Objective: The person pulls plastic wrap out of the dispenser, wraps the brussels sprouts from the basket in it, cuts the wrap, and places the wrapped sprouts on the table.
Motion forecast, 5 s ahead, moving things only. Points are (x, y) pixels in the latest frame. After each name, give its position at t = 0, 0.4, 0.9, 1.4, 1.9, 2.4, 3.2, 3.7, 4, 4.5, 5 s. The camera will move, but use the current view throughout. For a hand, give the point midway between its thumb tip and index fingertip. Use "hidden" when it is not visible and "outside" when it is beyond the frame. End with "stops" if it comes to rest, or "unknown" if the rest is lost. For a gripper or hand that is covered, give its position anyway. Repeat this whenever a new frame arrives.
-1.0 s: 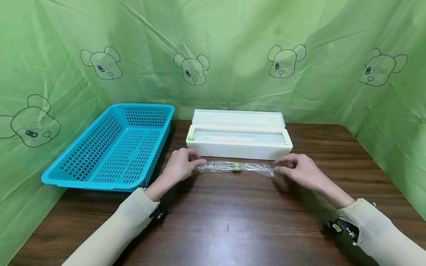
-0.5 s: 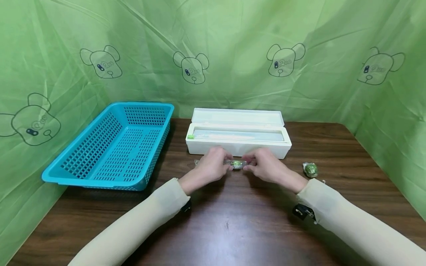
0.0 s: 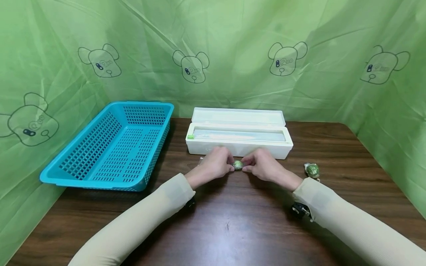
brussels sprout in plastic wrap: (238, 166) (236, 170) (234, 176) (233, 183) (233, 185) (235, 187) stops
left hand: (233, 169) (231, 173) (228, 179) (227, 181) (231, 181) (236, 185) (235, 194) (232, 194) (233, 192) (237, 195) (232, 191)
right hand: (241, 167) (241, 175) (240, 183) (238, 194) (250, 191) (246, 213) (236, 181) (233, 183) (235, 182) (236, 181) (237, 172)

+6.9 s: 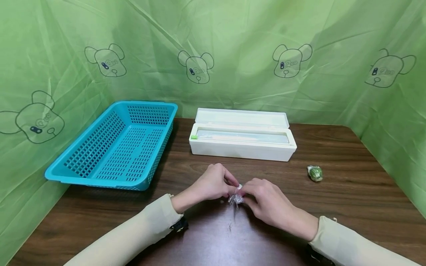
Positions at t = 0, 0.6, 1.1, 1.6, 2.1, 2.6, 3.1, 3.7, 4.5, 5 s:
left hand: (238, 191) (230, 195) (236, 192) (241, 193) (238, 186) (239, 190) (236, 193) (239, 191) (237, 193) (233, 192)
right hand: (239, 199) (233, 200) (240, 192) (242, 191) (239, 188) (235, 191) stops

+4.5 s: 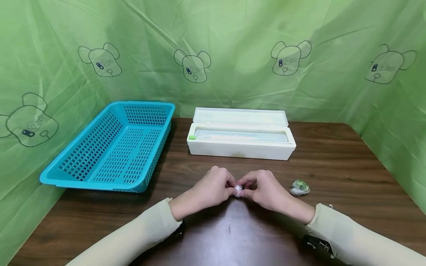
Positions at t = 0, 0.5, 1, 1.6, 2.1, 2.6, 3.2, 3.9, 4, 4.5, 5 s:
brussels sprout in plastic wrap: (238, 191) (235, 190) (236, 191) (235, 185) (237, 184) (244, 181) (271, 176) (277, 176) (277, 175) stops
left hand: (237, 193) (233, 192) (234, 191) (235, 188) (237, 186) (237, 180) (239, 181) stops
right hand: (236, 192) (235, 194) (235, 194) (238, 185) (236, 184) (245, 183) (270, 178) (277, 176) stops

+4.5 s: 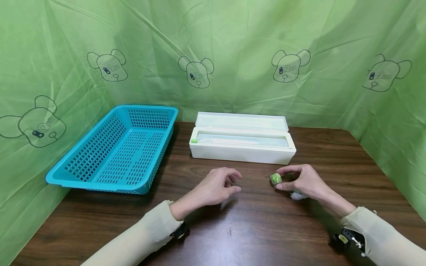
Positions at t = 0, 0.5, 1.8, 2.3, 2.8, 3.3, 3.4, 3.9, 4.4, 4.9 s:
brussels sprout in plastic wrap: (276, 180) (274, 180) (251, 194) stops
brussels sprout in plastic wrap: (298, 194) (298, 194) (298, 194) (300, 190) (289, 188) stops
left hand: (241, 185) (241, 186) (242, 186) (242, 187) (244, 189) (246, 192) (246, 192) (246, 191) (251, 191) (256, 192)
right hand: (276, 180) (275, 181) (280, 181) (297, 190) (287, 187) stops

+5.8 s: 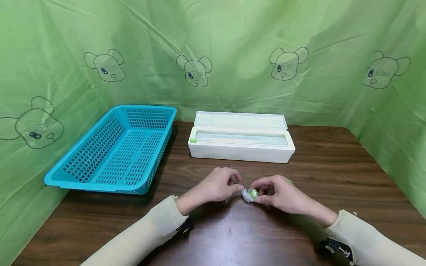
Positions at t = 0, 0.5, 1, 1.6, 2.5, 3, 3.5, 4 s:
brussels sprout in plastic wrap: (250, 195) (258, 192) (252, 194) (254, 194) (255, 190) (252, 186) (251, 187) hidden
left hand: (242, 186) (244, 188) (246, 193) (249, 194) stops

